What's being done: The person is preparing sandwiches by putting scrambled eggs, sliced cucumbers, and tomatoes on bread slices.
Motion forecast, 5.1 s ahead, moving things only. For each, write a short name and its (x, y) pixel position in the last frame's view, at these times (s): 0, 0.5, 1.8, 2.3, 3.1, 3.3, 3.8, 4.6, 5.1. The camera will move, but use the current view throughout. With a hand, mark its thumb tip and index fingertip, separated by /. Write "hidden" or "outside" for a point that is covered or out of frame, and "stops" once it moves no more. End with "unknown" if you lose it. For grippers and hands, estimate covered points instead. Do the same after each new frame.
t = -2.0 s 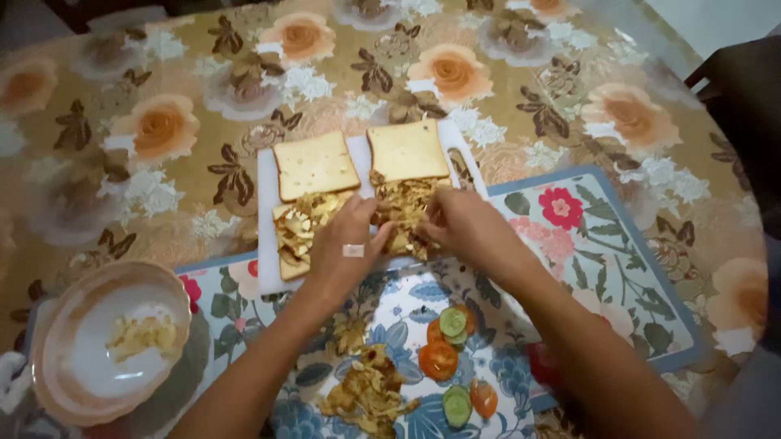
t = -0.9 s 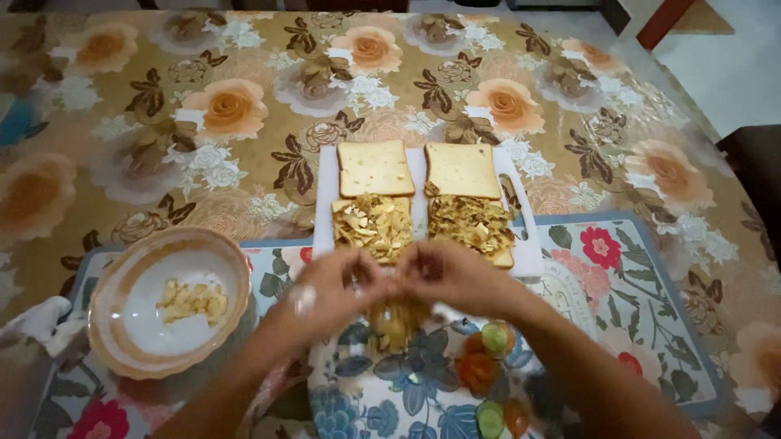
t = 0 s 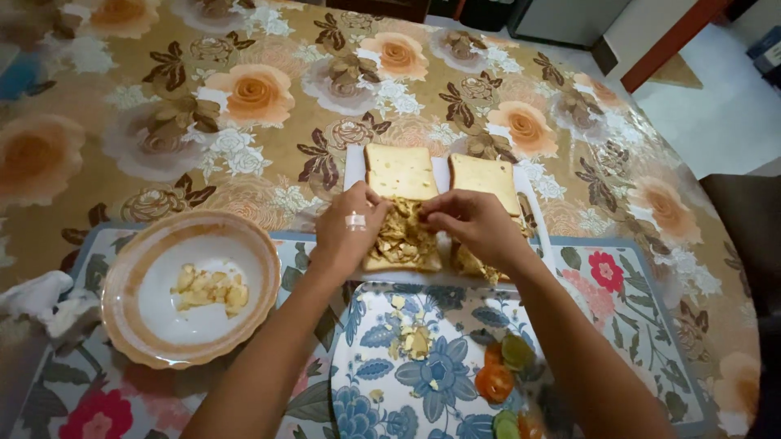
portion of scrambled egg: (403, 227) (392, 229) (418, 235) stops
dark red tomato slice: (494, 383) (494, 383) (495, 380) (498, 366) (396, 217) stops
small orange tomato slice: hidden hidden hidden (505, 370) (510, 225) stops
cucumber slice: (515, 350) (515, 350) (515, 350) (515, 350) (515, 350) (515, 350) (523, 357) (454, 279) (411, 230)
cucumber slice: (527, 369) (527, 369) (527, 369) (527, 369) (527, 369) (527, 369) (517, 329) (503, 268) (502, 255)
left hand: (388, 203)/(372, 203) (382, 206)/(371, 204) (419, 234)/(410, 223) (470, 364)/(469, 337) (393, 208)/(384, 213) (395, 216)/(380, 218) (439, 234)/(427, 227) (474, 288)/(472, 286) (405, 236)/(393, 229)
right hand: (432, 218)/(424, 212) (407, 247)/(391, 235) (502, 398)/(478, 348) (504, 391)/(499, 375) (517, 216)/(516, 212) (516, 224)/(519, 220) (509, 373)/(518, 356) (511, 277)/(499, 264) (502, 312)/(498, 293)

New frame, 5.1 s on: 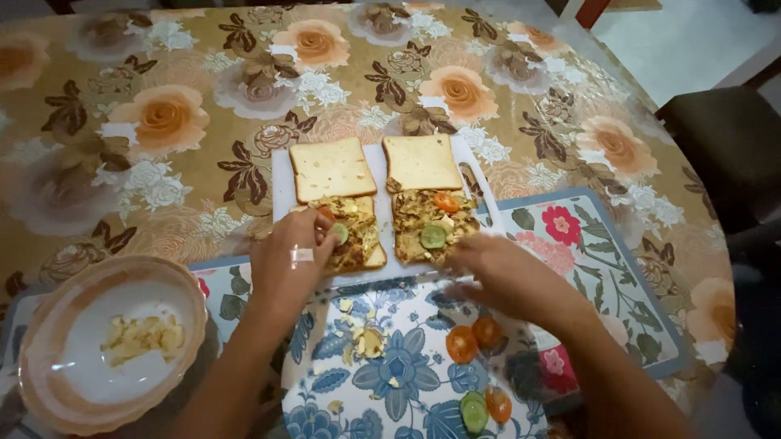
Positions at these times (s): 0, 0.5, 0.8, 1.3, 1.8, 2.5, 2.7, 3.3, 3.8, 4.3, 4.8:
orange tomato slice: (461, 344) (431, 300) (413, 274) (356, 218) (348, 215) stops
orange tomato slice: (487, 332) (483, 335) (481, 337) (477, 340) (463, 272) (464, 257) (464, 252) (465, 238) stops
cucumber slice: (475, 415) (475, 415) (475, 415) (475, 415) (475, 415) (475, 415) (475, 415) (473, 415) (478, 409) (419, 327) (378, 251)
left hand: (337, 240)/(325, 234) (447, 336)/(434, 314) (420, 276)/(418, 278) (352, 217)/(341, 202) (340, 209)/(324, 209) (332, 256)/(336, 234) (336, 256)/(336, 245) (462, 430)/(485, 400) (468, 418)/(465, 409) (423, 327)/(410, 324) (371, 252)/(365, 250)
right hand: (447, 297)/(442, 277) (445, 345)/(432, 321) (480, 338)/(462, 300) (480, 333)/(484, 321) (464, 282)/(463, 273) (449, 255)/(442, 234) (444, 259)/(438, 239) (455, 297)/(458, 277) (454, 294)/(454, 272) (462, 396)/(459, 362) (459, 410)/(446, 370)

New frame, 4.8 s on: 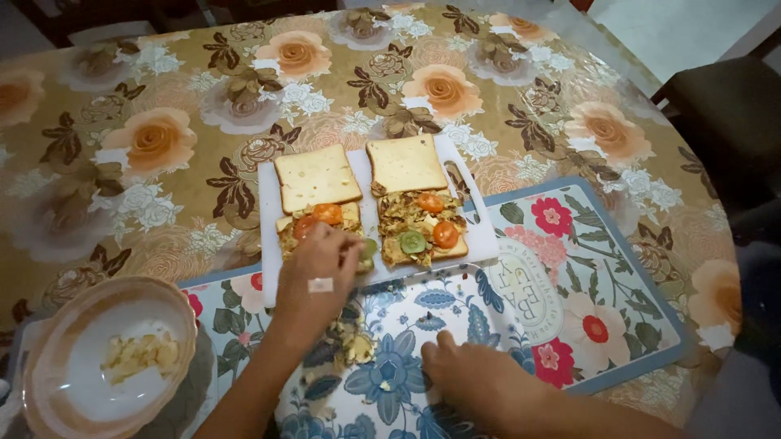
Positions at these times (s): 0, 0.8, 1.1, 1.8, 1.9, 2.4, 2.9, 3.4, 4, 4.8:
dark red tomato slice: (304, 227) hidden hidden (320, 226) (319, 223) (323, 225) hidden hidden hidden (324, 221)
small browned egg scrap: (377, 189) (377, 189) (377, 189) (377, 189) (377, 189) (377, 189) (377, 189) (377, 189) (387, 186) (396, 184)
left hand: (358, 250)/(353, 249) (339, 248)/(331, 233) (328, 243)/(324, 244) (301, 231)/(298, 233) (317, 237)/(301, 234) (310, 222)/(295, 227) (342, 245)/(330, 239) (333, 233)/(321, 236) (393, 187)/(387, 180) (396, 185)/(390, 179)
right hand: (454, 403)/(440, 364) (421, 201)/(418, 195) (410, 210)/(400, 185) (361, 252)/(357, 246) (353, 255)/(354, 240) (358, 230)/(354, 216) (367, 255)/(359, 242) (427, 214)/(421, 211) (449, 165)/(459, 166) (431, 171)/(449, 148)

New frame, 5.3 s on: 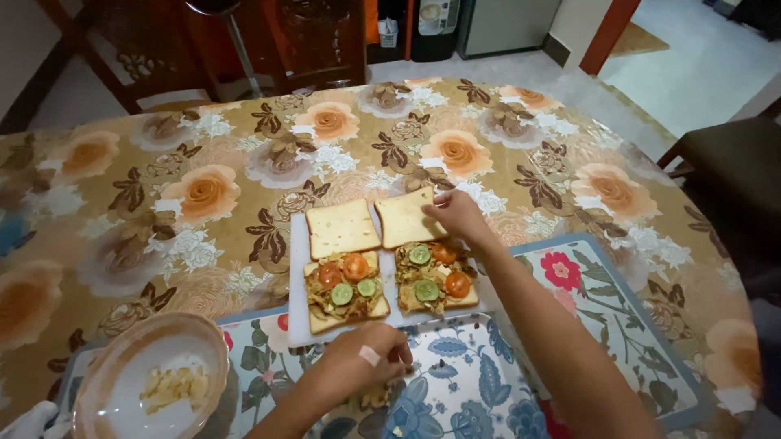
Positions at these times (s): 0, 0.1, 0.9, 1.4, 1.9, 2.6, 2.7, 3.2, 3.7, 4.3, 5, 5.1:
bread slice with scattered specks: (342, 228) (342, 228) (342, 228) (342, 228) (342, 228) (335, 228) (336, 227) (323, 219) (333, 280) (334, 282) (343, 300) (343, 300)
bread slice with a dark corner spot: (410, 218) (407, 220) (426, 211) (429, 267) (427, 268) (434, 264) stops
left hand: (402, 370)/(405, 364) (406, 363)/(409, 354) (398, 207)/(400, 221) (410, 253)/(390, 252) (413, 284)/(406, 270) (322, 225)/(306, 222) (312, 229)/(295, 220) (298, 214)/(293, 205) (313, 285)/(300, 259) (322, 299)/(323, 271) (346, 360)/(347, 340) (346, 364)/(347, 347)
right hand: (425, 212)/(430, 215) (423, 212)/(436, 207) (449, 195)/(453, 185) (450, 260)/(458, 246) (432, 284)/(426, 261) (351, 230)/(373, 213) (352, 227)/(367, 211) (345, 211)/(359, 202) (358, 283)/(357, 253) (359, 294)/(348, 267) (404, 376)/(406, 364) (407, 381)/(412, 368)

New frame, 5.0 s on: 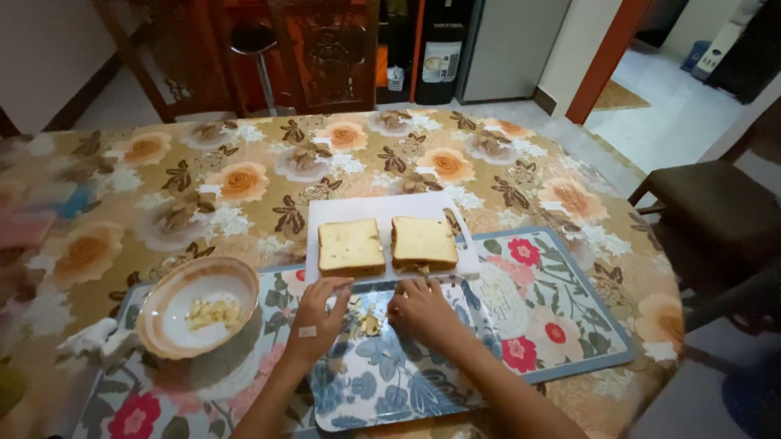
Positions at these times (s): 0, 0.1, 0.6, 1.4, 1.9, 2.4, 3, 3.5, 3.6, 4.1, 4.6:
left hand: (347, 293)/(349, 282) (347, 296)/(348, 286) (344, 304)/(344, 292) (339, 301)/(323, 265) (337, 303)/(323, 270) (340, 302)/(325, 268) (342, 304)/(333, 273) (342, 302)/(334, 273) (342, 303)/(334, 273) (343, 300)/(336, 273) (340, 226)/(332, 208)
right hand: (392, 320)/(394, 311) (393, 324)/(398, 313) (399, 325)/(397, 315) (426, 274)/(428, 257) (424, 275)/(425, 261) (422, 278)/(422, 265) (416, 283)/(419, 267) (415, 283)/(417, 270) (415, 283)/(416, 269) (410, 288)/(411, 283) (370, 250)/(384, 256)

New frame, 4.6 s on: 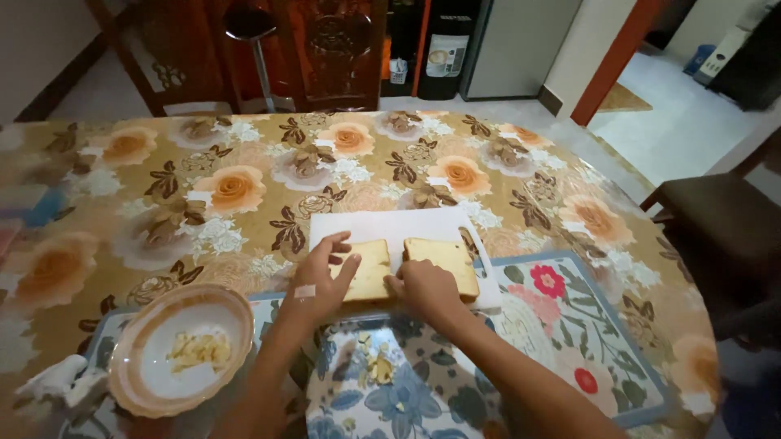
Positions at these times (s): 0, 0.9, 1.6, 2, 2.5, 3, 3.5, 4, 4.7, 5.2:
bread slice with scattered specks: (362, 270) (351, 272) (351, 267) (351, 212) (353, 228) stops
bread slice with a dark corner spot: (443, 263) (443, 263) (443, 263) (443, 263) (443, 263) (438, 269) (440, 251) (422, 215) (429, 218) (429, 218)
small orange tomato slice: hidden hidden hidden hidden hidden hidden hidden (440, 266) (441, 258) (452, 244)
cucumber slice: hidden hidden hidden hidden hidden hidden hidden (418, 265) (421, 258) (447, 364)
left hand: (357, 258)/(347, 235) (330, 271)/(310, 262) (329, 268)/(320, 271) (329, 217)/(319, 218) (334, 231)/(323, 226) (419, 254)/(401, 258) (418, 251)/(398, 242) (401, 221)/(389, 211) (424, 255)/(419, 244) (460, 337)/(456, 335)
right hand: (387, 281)/(401, 287) (376, 279)/(382, 271) (369, 261)/(387, 251) (369, 203)/(381, 197) (370, 229)/(381, 217) (456, 257)/(473, 271) (459, 239)/(471, 232) (440, 197)/(449, 192) (438, 258)/(448, 248) (458, 239)/(463, 239)

